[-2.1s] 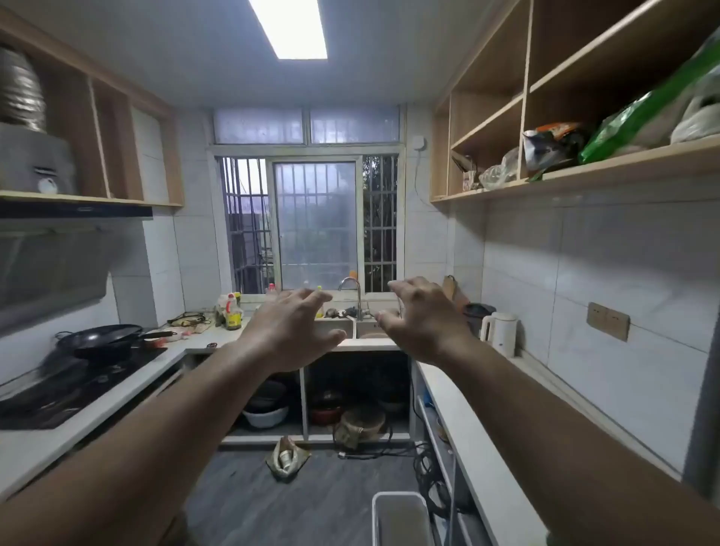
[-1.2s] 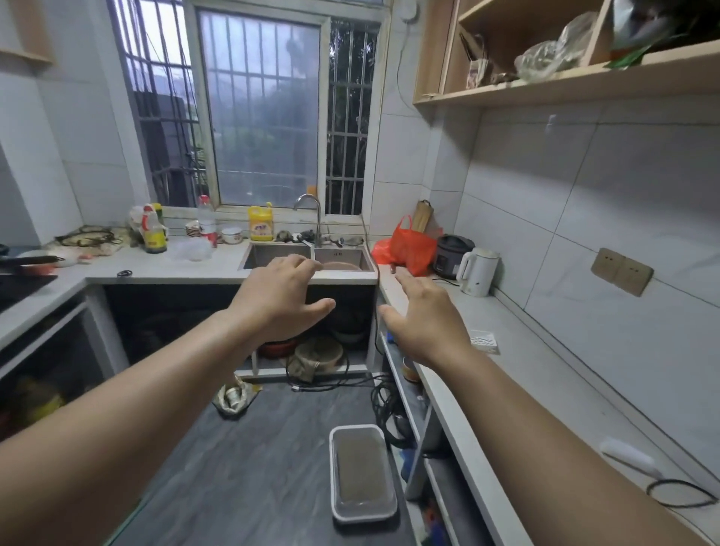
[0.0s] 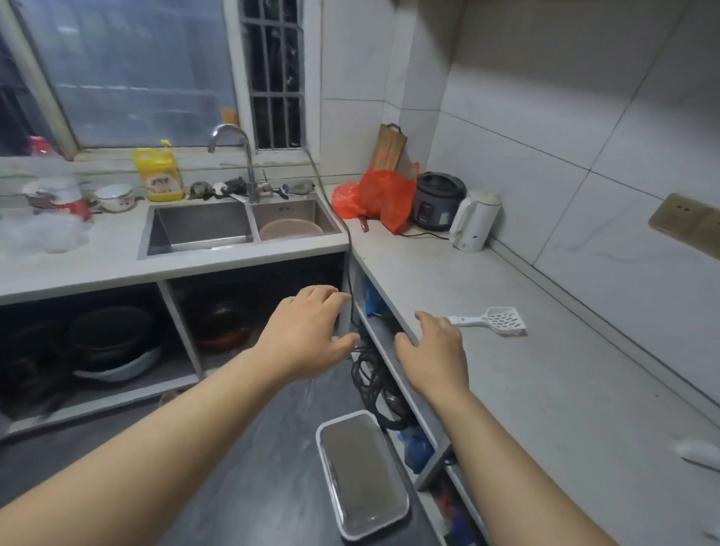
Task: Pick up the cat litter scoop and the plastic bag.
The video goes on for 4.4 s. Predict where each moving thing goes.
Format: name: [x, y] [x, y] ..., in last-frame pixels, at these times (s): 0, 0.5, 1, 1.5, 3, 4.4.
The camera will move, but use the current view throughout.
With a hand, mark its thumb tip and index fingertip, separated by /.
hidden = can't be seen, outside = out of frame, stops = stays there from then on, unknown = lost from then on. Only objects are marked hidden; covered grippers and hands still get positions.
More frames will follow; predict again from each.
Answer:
white cat litter scoop: [492, 321] [492, 321] [492, 321] [491, 326] [249, 276] [26, 264]
left hand: [359, 330]/[350, 288] [386, 312]/[389, 283] [428, 298]/[430, 281] [416, 307]/[418, 295] [175, 303]/[179, 290] [22, 285]/[16, 280]
right hand: [404, 330]/[418, 310] [437, 337]/[454, 333] [465, 318]/[467, 325] [462, 307]/[463, 322] [210, 290]/[212, 293] [46, 273]/[59, 280]

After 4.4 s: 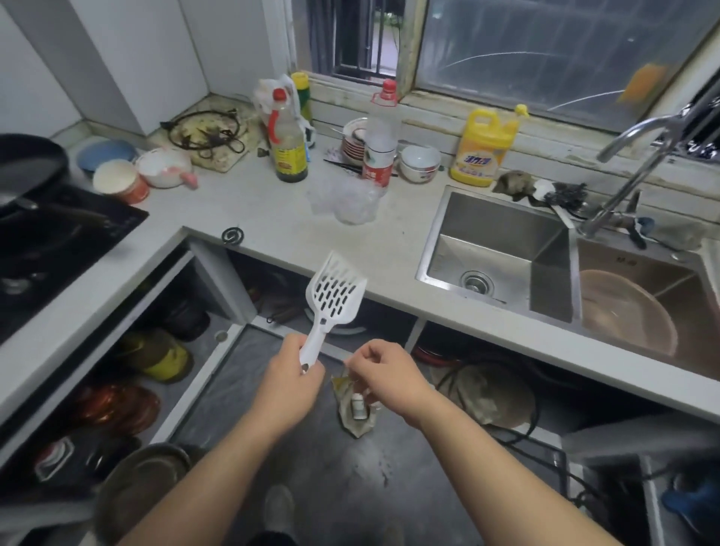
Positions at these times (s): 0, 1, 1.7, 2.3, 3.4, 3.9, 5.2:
white cat litter scoop: [328, 306] [243, 219] [265, 215] [235, 188] [532, 452] outside outside
clear plastic bag: [345, 199] [345, 199] [330, 188] [319, 207] [507, 507] outside outside
left hand: [317, 364]/[315, 352] [240, 255]/[233, 252] [262, 242]/[255, 240] [248, 233]/[236, 240] outside/[488, 532] outside outside
right hand: [347, 359]/[354, 369] [331, 218]/[342, 214] [343, 194]/[350, 194] [334, 209]/[335, 212] [466, 525]/[474, 499] outside outside

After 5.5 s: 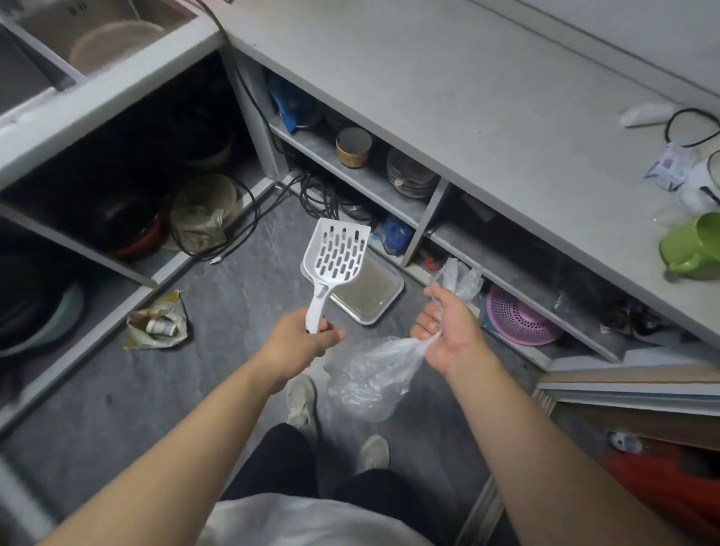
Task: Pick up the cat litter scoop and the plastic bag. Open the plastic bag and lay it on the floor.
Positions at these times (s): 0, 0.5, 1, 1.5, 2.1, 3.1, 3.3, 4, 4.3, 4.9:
white cat litter scoop: [331, 270] [317, 255] [333, 271] [336, 282] [348, 282] [342, 284] stops
clear plastic bag: [382, 369] [376, 320] [358, 323] [359, 321] [368, 322] [340, 324] [323, 324] [297, 337] [293, 332] [302, 314]
left hand: [342, 335]/[322, 334] [324, 282]/[316, 287] [325, 280]/[326, 286] [329, 283]/[328, 288] [341, 277]/[341, 282] [310, 294]/[304, 294] [303, 307]/[298, 310] [285, 315]/[287, 306] [296, 314]/[293, 306] [297, 297]/[294, 302]
right hand: [427, 287]/[422, 292] [410, 259]/[408, 265] [381, 286]/[384, 290] [374, 291]/[374, 293] [380, 291]/[379, 294] [332, 292]/[334, 290] [312, 305]/[311, 306] [290, 325]/[292, 304] [295, 316]/[296, 315] [320, 298]/[319, 295]

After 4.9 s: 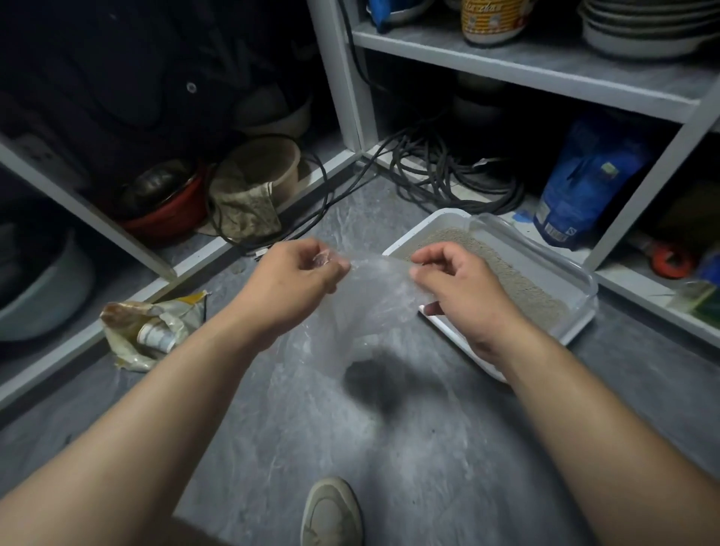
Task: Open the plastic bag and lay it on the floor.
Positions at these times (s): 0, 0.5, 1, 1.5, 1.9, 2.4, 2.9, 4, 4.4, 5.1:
clear plastic bag: [358, 310] [375, 350] [345, 353] [360, 331] [345, 331] [366, 356] [325, 335] [327, 368] [311, 368] [304, 377]
left hand: [346, 257]/[339, 272] [341, 288]/[353, 289] [317, 318]/[348, 283] [368, 302]/[349, 263] [311, 274]/[324, 277] [348, 301]/[365, 280] [291, 248]/[306, 261] [353, 299]/[366, 286] [358, 265]/[360, 266] [285, 246]/[293, 245]
right hand: [409, 269]/[408, 261] [369, 341]/[395, 311] [362, 309]/[386, 264] [394, 284]/[395, 305] [409, 284]/[401, 281] [394, 288]/[387, 276] [406, 273]/[406, 275] [418, 277]/[424, 261] [354, 317]/[351, 319] [392, 306]/[385, 299]

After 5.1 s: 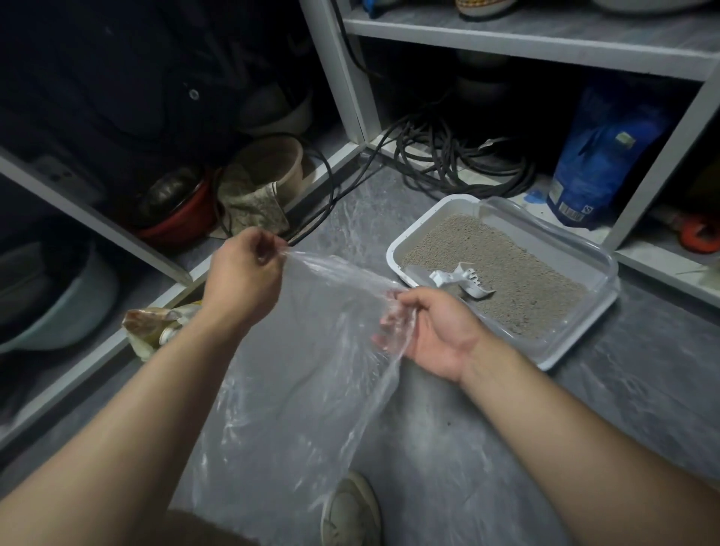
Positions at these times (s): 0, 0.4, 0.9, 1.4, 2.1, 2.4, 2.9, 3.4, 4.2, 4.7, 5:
clear plastic bag: [304, 377] [328, 381] [330, 364] [349, 387] [363, 425] [362, 387] [371, 392] [374, 392] [388, 366] [368, 367] [362, 346]
left hand: [279, 246]/[287, 246] [369, 295]/[375, 271] [330, 252]/[334, 266] [292, 243]/[292, 268] [320, 281]/[312, 291] [295, 270]/[299, 285] [308, 278]/[312, 292] [292, 271]/[296, 285] [322, 306]/[320, 315] [341, 306]/[339, 298] [322, 299]/[320, 302]
right hand: [391, 301]/[382, 294] [385, 291]/[380, 289] [396, 326]/[393, 317] [406, 312]/[393, 296] [328, 378]/[311, 343] [360, 392]/[362, 361] [336, 337]/[328, 329] [348, 367]/[336, 342] [362, 289]/[365, 301] [322, 344]/[320, 326] [355, 353]/[361, 334]

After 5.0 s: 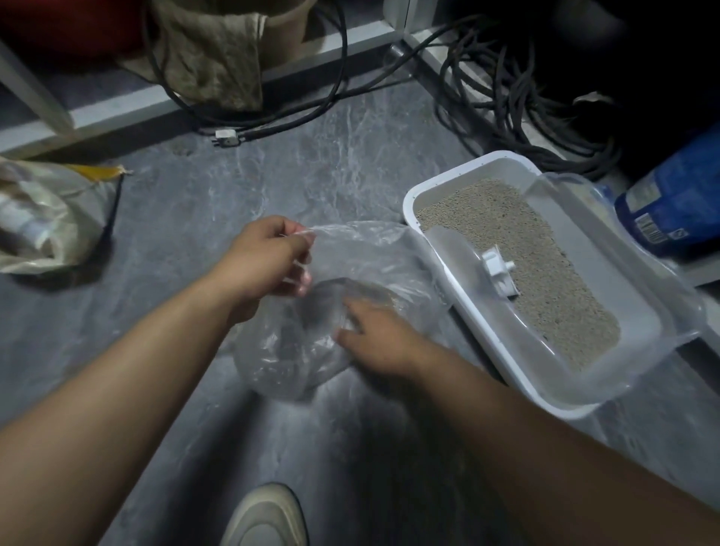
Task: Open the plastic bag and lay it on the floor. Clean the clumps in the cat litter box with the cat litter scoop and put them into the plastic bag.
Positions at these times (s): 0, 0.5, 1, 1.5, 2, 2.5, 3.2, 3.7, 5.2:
white cat litter scoop: [499, 270] [499, 270] [499, 270] [499, 270] [499, 270] [499, 270] [499, 270] [499, 270] [598, 315]
clear plastic bag: [326, 310] [327, 325] [330, 329] [330, 329] [333, 331] [344, 322] [346, 352] [353, 343] [366, 298]
left hand: [311, 236]/[309, 242] [309, 244]/[296, 276] [327, 239]/[320, 216] [363, 367]/[374, 301] [359, 240]/[363, 238] [379, 248]/[409, 212] [397, 293]/[404, 269] [381, 324]/[397, 289] [521, 276]/[475, 295]
right hand: [333, 331]/[342, 301] [392, 269]/[358, 311] [400, 298]/[393, 321] [442, 333]/[420, 314] [389, 348]/[382, 321] [374, 347]/[368, 320] [409, 337]/[405, 327] [453, 328]/[449, 320] [684, 332]/[689, 328]

